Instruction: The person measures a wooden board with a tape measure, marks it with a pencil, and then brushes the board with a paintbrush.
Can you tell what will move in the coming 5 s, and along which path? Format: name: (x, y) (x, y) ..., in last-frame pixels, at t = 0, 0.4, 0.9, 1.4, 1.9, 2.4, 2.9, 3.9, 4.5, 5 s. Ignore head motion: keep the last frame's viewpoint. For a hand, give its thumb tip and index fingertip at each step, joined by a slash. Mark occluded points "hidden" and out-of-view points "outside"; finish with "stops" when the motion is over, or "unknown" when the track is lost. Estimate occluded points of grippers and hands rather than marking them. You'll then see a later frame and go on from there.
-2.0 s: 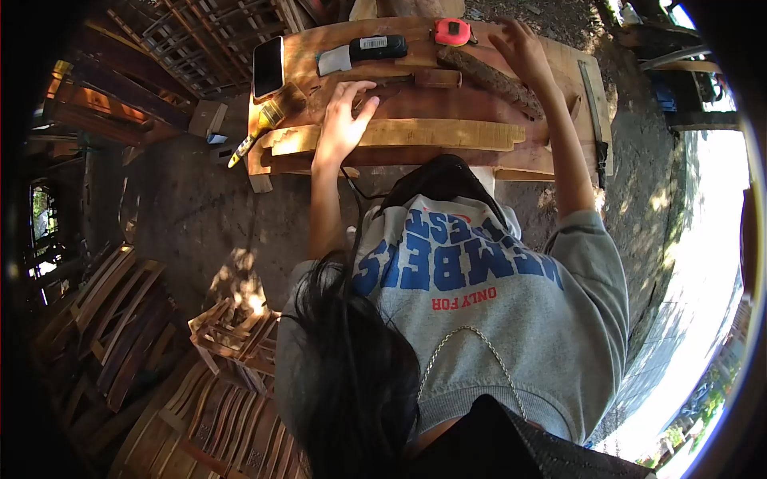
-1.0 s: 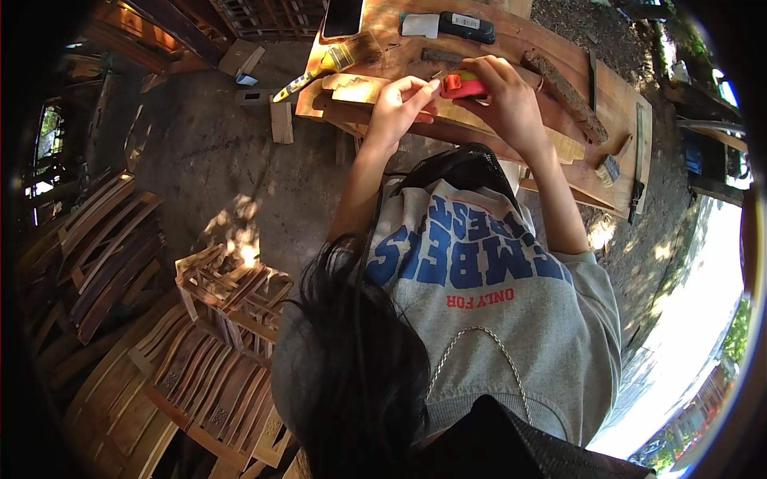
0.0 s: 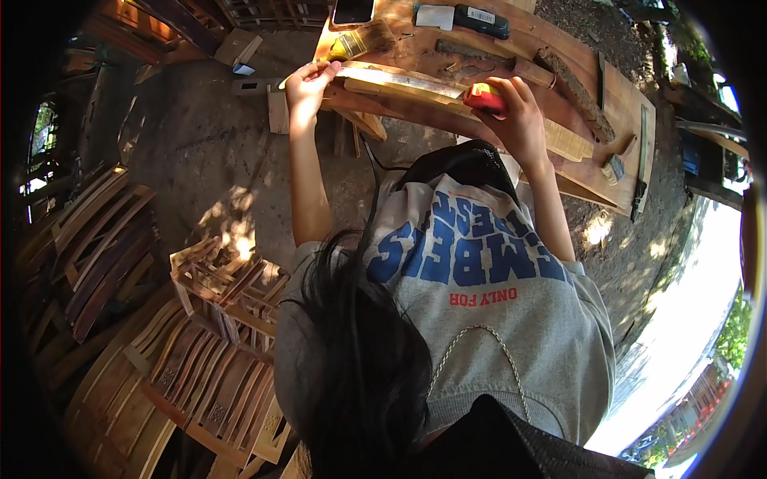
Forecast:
red tape measure: (484, 97) (487, 99) (472, 97) (550, 123) (609, 159) (606, 159) (603, 156) stops
left hand: (337, 64)/(332, 66) (346, 65)/(336, 65) (405, 100)/(402, 77) (396, 96)/(393, 76) (385, 93)/(387, 73) (384, 93)/(385, 73) (387, 91)/(389, 73) (389, 91)/(389, 74) (386, 92)/(388, 73) (329, 76)/(323, 66)
right hand: (479, 108)/(488, 82) (481, 109)/(491, 82) (474, 106)/(480, 77) (551, 133)/(561, 109) (606, 165)/(618, 146) (605, 162)/(612, 144) (603, 161)/(608, 142) (602, 157)/(602, 145) (597, 155)/(603, 142) (596, 156)/(601, 145)

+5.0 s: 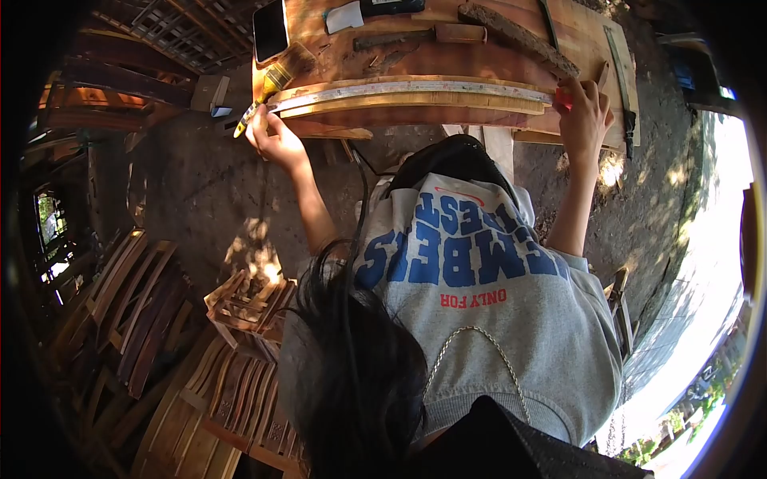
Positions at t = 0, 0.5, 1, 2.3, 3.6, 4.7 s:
left hand: (270, 113)/(262, 107) (270, 98)/(263, 98) stops

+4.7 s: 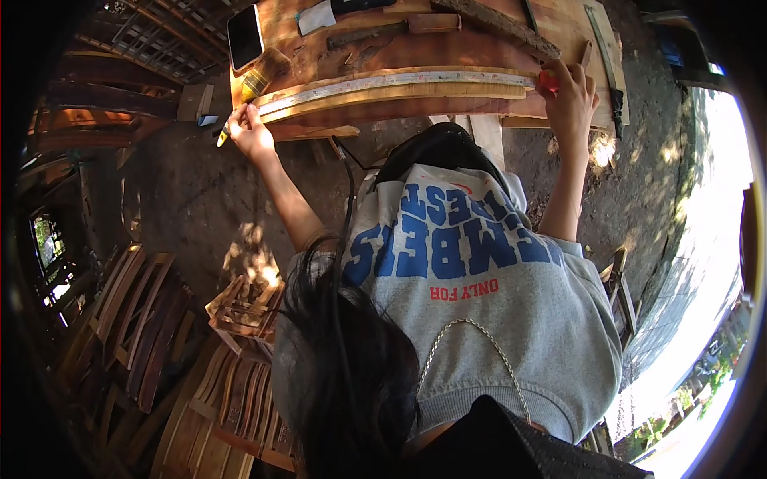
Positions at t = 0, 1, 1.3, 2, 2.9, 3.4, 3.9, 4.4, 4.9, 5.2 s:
red tape measure: (548, 81) (547, 81) (548, 82) (549, 82) (549, 82) (550, 81) (553, 83) (554, 84) (549, 84) (473, 76)
left hand: (250, 106)/(244, 105) (250, 105)/(244, 106) (249, 105)/(244, 105) (250, 104)/(244, 107) (250, 104)/(244, 106) (250, 104)/(245, 106) (249, 104)/(244, 106) (250, 103)/(245, 105) (259, 96)/(255, 98) (234, 114)/(238, 108)
right hand: (542, 83)/(546, 68) (542, 84)/(546, 67) (542, 83)/(546, 68) (542, 83)/(548, 67) (542, 84)/(547, 68) (542, 84)/(548, 68) (543, 82)/(552, 69) (544, 83)/(550, 68) (539, 87)/(545, 69) (458, 85)/(468, 63)

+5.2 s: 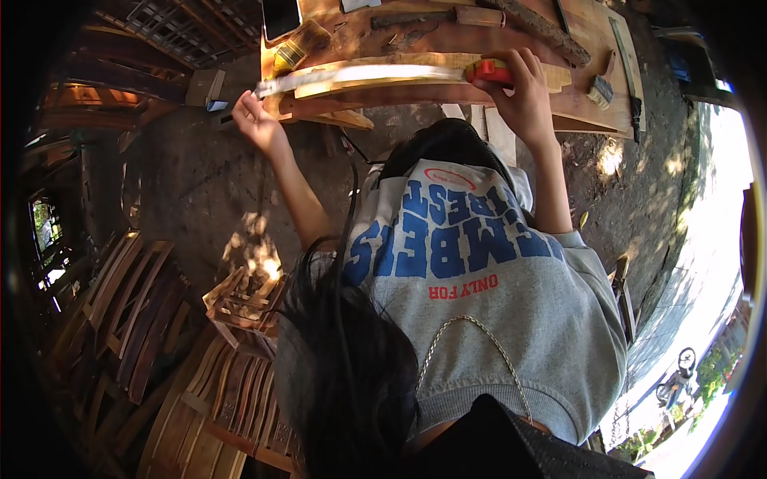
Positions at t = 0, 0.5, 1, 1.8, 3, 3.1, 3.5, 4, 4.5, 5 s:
red tape measure: (491, 73) (520, 103) (515, 110) (490, 118) (492, 96) (493, 96) (493, 97) (504, 96) (501, 106) (499, 109)
left hand: (245, 98)/(250, 92) (475, 76)/(472, 85) (488, 56)/(479, 47) (488, 66)/(484, 61) (494, 66)/(483, 56) (490, 65)/(484, 57) (493, 66)/(485, 59) (501, 64)/(493, 56) stops
right hand: (476, 81)/(488, 60) (500, 100)/(525, 89) (496, 102)/(523, 95) (473, 120)/(499, 102) (478, 101)/(503, 90) (477, 101)/(503, 92) (477, 102)/(505, 99) (487, 101)/(513, 98) (486, 109)/(509, 94) (483, 110)/(506, 93)

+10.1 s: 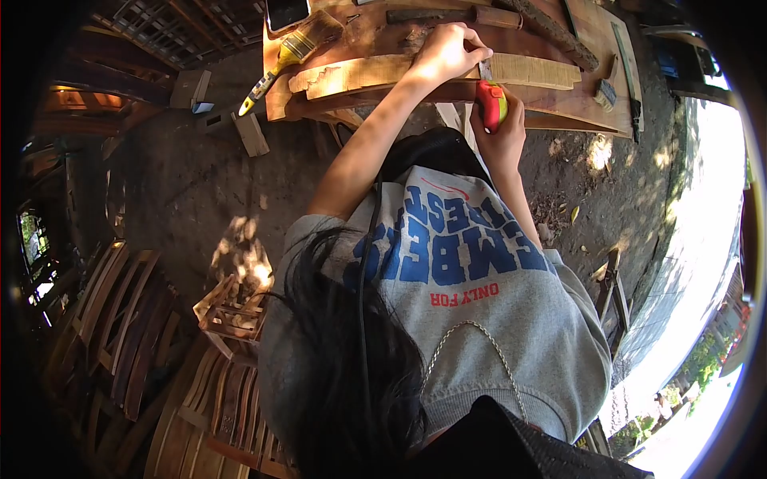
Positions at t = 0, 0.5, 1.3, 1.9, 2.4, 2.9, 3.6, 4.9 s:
red tape measure: (491, 104) (492, 104) (492, 104) (492, 103) (492, 103) (493, 104) (544, 75) (587, 30)
left hand: (490, 55)/(480, 50) (490, 55)/(480, 50) (490, 55)/(480, 49) (490, 55)/(481, 49) (490, 55)/(481, 49) (491, 54)/(483, 48) (478, 39)/(469, 40) (443, 53)/(441, 54)
right hand: (476, 106)/(501, 88) (475, 106)/(500, 88) (476, 106)/(500, 88) (475, 105)/(500, 87) (474, 105)/(500, 86) (474, 103)/(503, 90) (534, 71)/(555, 67) (591, 89)/(605, 101)

